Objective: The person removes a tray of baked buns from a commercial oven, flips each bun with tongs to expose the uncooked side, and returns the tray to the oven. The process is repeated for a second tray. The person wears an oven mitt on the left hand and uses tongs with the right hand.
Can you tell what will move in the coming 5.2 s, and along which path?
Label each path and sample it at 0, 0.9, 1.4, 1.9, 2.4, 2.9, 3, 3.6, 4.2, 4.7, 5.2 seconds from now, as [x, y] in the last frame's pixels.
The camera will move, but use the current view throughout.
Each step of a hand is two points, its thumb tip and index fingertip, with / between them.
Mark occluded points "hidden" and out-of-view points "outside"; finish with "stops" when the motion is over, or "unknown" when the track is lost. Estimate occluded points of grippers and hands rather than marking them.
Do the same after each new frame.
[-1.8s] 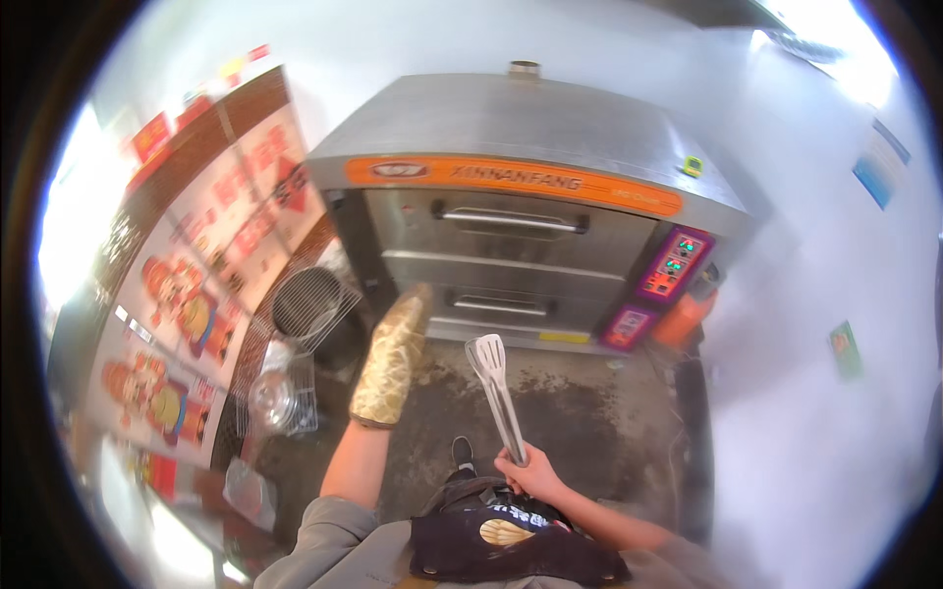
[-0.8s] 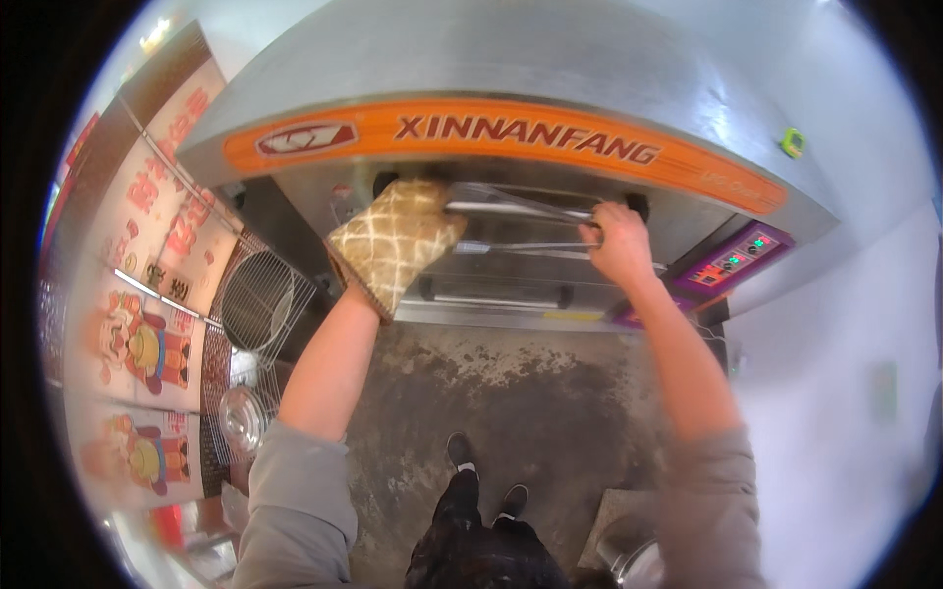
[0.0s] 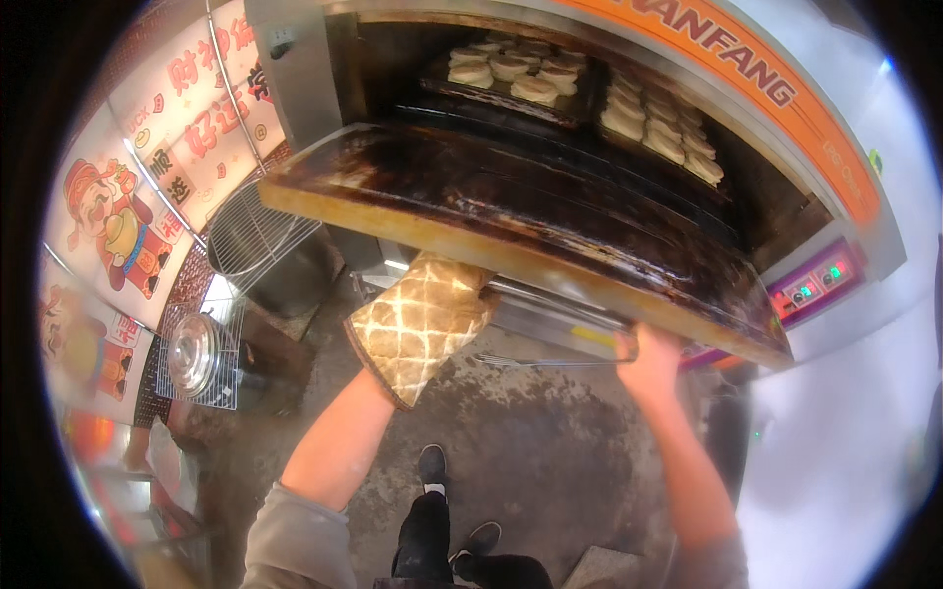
metal tongs: [548, 358] [526, 373] [526, 455] [545, 472] [602, 398] [601, 270] [604, 254] [629, 214] [594, 161] [581, 166] [587, 162]
oven door: [538, 236] [574, 233] [672, 217] stops
baking tray: [508, 77] [508, 77] [518, 96] [527, 117] [474, 120] [464, 133] [460, 125] [472, 152] [484, 146] [460, 183] [451, 192]
round golden bun: hidden hidden hidden hidden hidden hidden hidden [462, 43] [473, 42] [460, 70] [454, 68]
round golden bun: hidden hidden hidden hidden hidden hidden hidden [507, 61] [516, 60] [502, 90] [495, 95]
round golden bun: hidden hidden hidden hidden hidden hidden hidden [568, 80] [550, 112] [539, 120] [541, 135]
round golden bun: hidden hidden hidden hidden hidden [441, 53] [435, 44] [443, 76] [454, 66] [440, 97] [426, 105]
round golden bun: hidden hidden hidden hidden hidden [496, 70] [493, 60] [500, 96] [509, 87] [491, 120] [481, 133]
round golden bun: hidden hidden hidden hidden hidden [559, 89] [560, 80] [563, 112] [568, 107] [547, 140] [541, 159]
round golden bun: hidden hidden hidden hidden hidden [408, 89] [399, 79] [415, 110] [425, 98] [409, 130] [389, 142]
round golden bun: hidden hidden hidden hidden hidden [468, 107] [464, 99] [475, 131] [481, 121] [461, 155] [441, 171]
round golden bun: hidden hidden hidden hidden hidden [534, 122] [534, 113] [540, 145] [544, 138] [519, 174] [504, 196]
round golden bun: hidden hidden hidden hidden [417, 74] [377, 130] [368, 121] [384, 151] [393, 135] [377, 170] [349, 185]
round golden bun: hidden hidden hidden hidden [474, 91] [441, 149] [435, 143] [446, 174] [454, 163] [431, 201] [402, 221]
round golden bun: hidden hidden hidden hidden [546, 115] [525, 166] [525, 159] [530, 193] [537, 186] [507, 227] [483, 254]
round golden bun: hidden hidden hidden hidden [408, 127] [372, 200] [363, 198] [379, 227] [381, 213] [361, 250] [322, 271]
round golden bun: hidden hidden hidden hidden [507, 152] [480, 223] [478, 220] [486, 250] [493, 240] [462, 280] [426, 310]
left hand: [500, 294]/[494, 283] [446, 147]/[431, 144] [493, 96]/[475, 96] [460, 117]/[450, 115] [435, 189]/[432, 179] [399, 216]/[400, 220] [387, 209]/[387, 213] [423, 313]/[425, 298] [445, 256]/[449, 267] [418, 290]/[423, 295] [370, 320]/[387, 317]
right hand: [620, 343]/[632, 330] [592, 377]/[597, 362] [581, 464]/[592, 460] [530, 539]/[561, 547] [606, 478]/[607, 489] [639, 370]/[636, 378] [636, 353]/[630, 357] [639, 247]/[634, 278] [595, 147]/[599, 176] [582, 151]/[579, 177] [611, 202]/[612, 170]

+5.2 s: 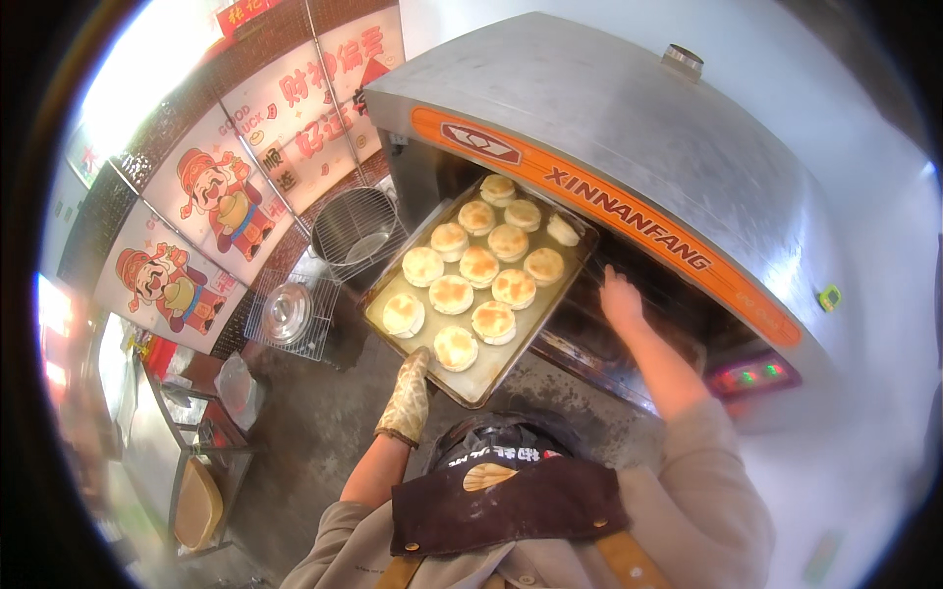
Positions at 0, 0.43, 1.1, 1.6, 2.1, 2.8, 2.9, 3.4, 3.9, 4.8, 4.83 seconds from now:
metal tongs: [592, 256] [589, 293] [554, 259] [564, 260] [547, 265] [517, 245] [515, 241] [520, 232] [547, 247] [547, 327] [547, 326]
baking tray: [480, 286] [472, 294] [467, 294] [470, 295] [469, 294] [465, 295] [466, 294] [463, 293] [457, 301] [465, 299] [466, 297]
round golden bun: [523, 215] [521, 226] [520, 225] [534, 227] [530, 234] [532, 232] [532, 231] [532, 227] [522, 233] stops
round golden bun: [563, 230] [563, 250] stops
round golden bun: [476, 218] [473, 226] [471, 222] [469, 226] stops
round golden bun: [508, 243] [503, 253] stops
round golden bun: [544, 267] [539, 280] [538, 282] [540, 282] [536, 284] [534, 283] [534, 283] [533, 282] [530, 285] [538, 274] [538, 272]
round golden bun: [449, 241] [445, 248] [442, 246] [442, 249] stops
round golden bun: [479, 267] [471, 276] stops
round golden bun: [514, 289] [504, 301] stops
round golden bun: [423, 267] [416, 271] [413, 271] [414, 275] stops
round golden bun: [451, 294] [441, 302] [440, 304] stops
round golden bun: [494, 322] [482, 333] [477, 335] stops
round golden bun: [402, 315] [392, 318] [388, 318] [392, 322] [390, 324] stops
round golden bun: [455, 348] [441, 355] [436, 358] [444, 361] stops
left hand: [424, 349]/[434, 345] [411, 354]/[422, 352] [410, 358]/[421, 362] [415, 370]/[411, 363] [411, 365]/[421, 366] stops
right hand: [601, 290]/[610, 265] [598, 322]/[613, 298] [570, 269]/[566, 280] [577, 282]/[583, 269] [560, 296]/[568, 290] [523, 255]/[516, 262] [519, 253]/[514, 260] [531, 253]/[527, 264] [565, 290]/[576, 264] [556, 348]/[537, 361] [557, 346]/[539, 359]

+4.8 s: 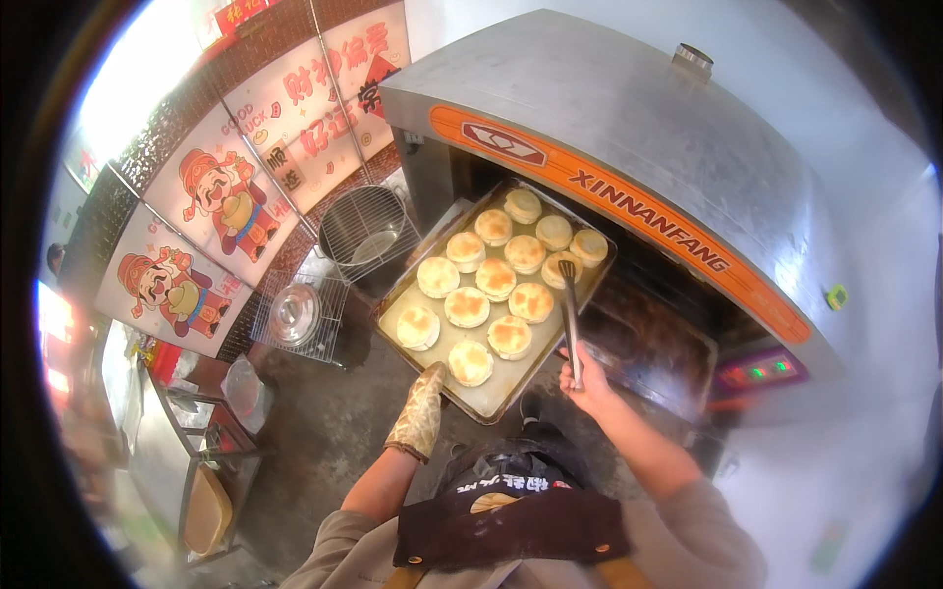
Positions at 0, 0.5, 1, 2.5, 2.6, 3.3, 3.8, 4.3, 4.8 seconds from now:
metal tongs: [570, 321] [597, 316] [591, 312] [535, 245] [535, 247] [597, 337] [576, 314] [549, 309] [602, 338]
right hand: [580, 340]/[562, 353] [612, 350]/[627, 333] [613, 340]/[621, 337] [563, 280]/[573, 265] [564, 283]/[574, 267] [624, 345]/[617, 368] [609, 319]/[600, 339] [583, 334]/[585, 328] [626, 365]/[637, 343]

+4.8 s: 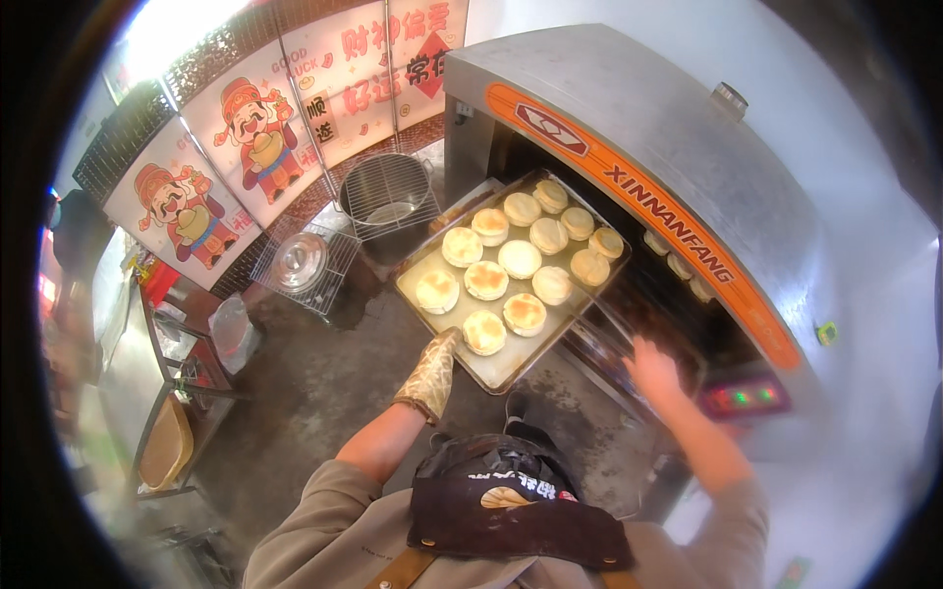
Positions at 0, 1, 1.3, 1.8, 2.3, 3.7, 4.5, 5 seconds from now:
metal tongs: [604, 331] [503, 265] [514, 256] [571, 310] [578, 348] [573, 375] [490, 329] [481, 302]
round golden bun: [485, 280] [484, 283] [484, 281] [483, 283] [486, 282] [492, 290] [503, 292] [503, 291]
left hand: [458, 331]/[465, 330] [457, 330]/[467, 333] [459, 329]/[466, 331] [458, 331]/[471, 331] [458, 331]/[467, 329] [467, 333]/[480, 332] [460, 338]/[476, 344] [469, 341]/[482, 348]
right hand: [623, 360]/[636, 341] [508, 278]/[497, 288] [521, 285]/[522, 296] [582, 347]/[597, 338] [606, 359]/[594, 381] [588, 418]/[608, 402] [507, 342]/[491, 356] [492, 321]/[479, 331]

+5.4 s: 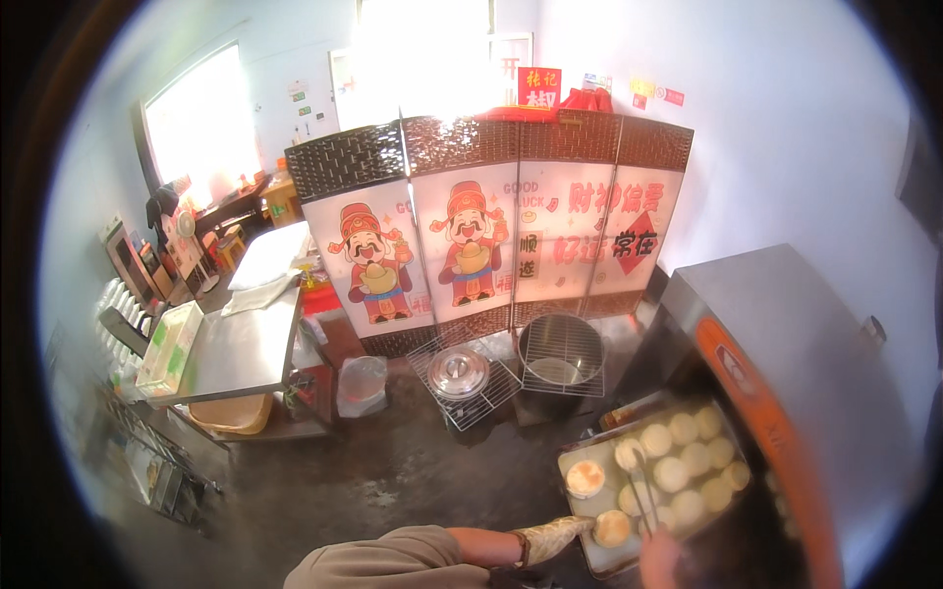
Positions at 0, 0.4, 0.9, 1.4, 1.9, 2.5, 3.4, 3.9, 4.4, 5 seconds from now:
metal tongs: [644, 493] [644, 504] [643, 573] [629, 567] [624, 550] [622, 563] [642, 525] [647, 517] [645, 518] [594, 527]
round golden bun: [637, 499] [635, 500] [638, 497] [639, 494] [639, 486] [644, 487] [642, 474] stops
round golden bun: [585, 479] [584, 479] [586, 476] [585, 477] [578, 468] stops
round golden bun: [611, 529] [610, 528] [613, 526] [605, 517] [603, 495] [607, 494] [603, 478] stops
right hand: [641, 537]/[656, 533] [657, 543]/[665, 538] outside outside outside/[634, 581] outside [661, 547]/[642, 559] [677, 530]/[663, 545] [670, 539]/[656, 554] [593, 558]/[570, 562]

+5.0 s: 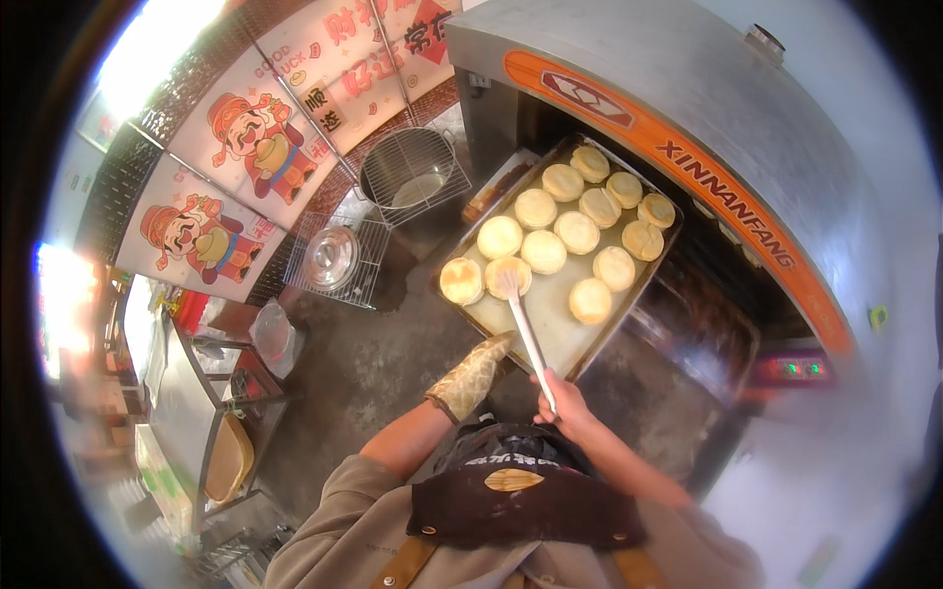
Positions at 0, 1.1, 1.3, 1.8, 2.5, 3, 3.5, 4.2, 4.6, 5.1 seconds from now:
metal tongs: [528, 336] [544, 321] [530, 311] [518, 308] [560, 337] [687, 261] [672, 252] [623, 346] [578, 375] [574, 379]
baking tray: [563, 253] [550, 265] [556, 263] [559, 262] [565, 256] [567, 256] [566, 250] [576, 237] stops
round golden bun: [589, 163] [575, 167] [581, 167] [585, 166] [594, 167] [598, 167] [594, 162] [611, 153] [612, 161] [611, 165]
round golden bun: [623, 188] [613, 195] [620, 194] [619, 192] [628, 193] [631, 194] [625, 185] [640, 177] [640, 185] [639, 189]
round golden bun: [656, 211] [649, 221] [653, 220] [653, 215] [659, 215] [662, 214] [654, 209] [615, 281] [573, 327] [580, 310]
round golden bun: [561, 183] [550, 187] [554, 186] [558, 184] [566, 185] [570, 185] [567, 182] [586, 167] [585, 172] [584, 177]
round golden bun: [598, 208] [589, 214] [595, 213] [596, 211] [602, 210] [606, 209] [602, 208] [618, 193] [619, 198] [617, 202]
round golden bun: [642, 240] [635, 249] [639, 247] [639, 244] [646, 241] [648, 242] [640, 238] [651, 223] stops
round golden bun: [535, 209] [524, 213] [529, 212] [531, 210] [540, 209] [541, 209] [539, 210] [559, 187] [558, 191] [557, 196]
round golden bun: [576, 233] [569, 239] [572, 239] [573, 234] [580, 233] [580, 232] [581, 233] [595, 213] stops
round golden bun: [613, 268] [611, 275] [613, 274] [614, 269] [621, 266] [619, 265] [620, 268] [632, 247] stops
round golden bun: [500, 237] [492, 243] [496, 242] [497, 239] [506, 236] [506, 236] [505, 238] [523, 210] stops
round golden bun: [544, 252] [537, 258] [538, 256] [541, 253] [547, 251] [547, 250] [547, 253] [562, 228] stops
round golden bun: [591, 300] [590, 310] [594, 307] [593, 304] [599, 301] [599, 299] [599, 303] [605, 289] [608, 279] [612, 277]
round golden bun: [463, 281] [458, 284] [464, 281] [462, 278] [512, 283] [512, 281] [510, 286] [526, 254] stops
round golden bun: [507, 277] [543, 324] [546, 322] [548, 319] [553, 316] [552, 315] [552, 319] [565, 292] [563, 286] [565, 267]
left hand: [511, 337]/[526, 338] [511, 335]/[531, 334] [514, 338]/[526, 337] [512, 339]/[521, 334] [523, 336]/[530, 341] [518, 336]/[526, 339] [515, 348]/[519, 353] [534, 313]/[535, 323] [518, 295]/[525, 300] [520, 304]/[525, 307]
right hand: [546, 371]/[530, 383] [583, 349]/[580, 366] [574, 323]/[571, 343] [552, 317]/[542, 338] [584, 389]/[603, 365] [700, 271]/[691, 284] [686, 268]/[669, 279] [633, 390]/[609, 390] [584, 412]/[569, 416] [574, 418]/[557, 423]

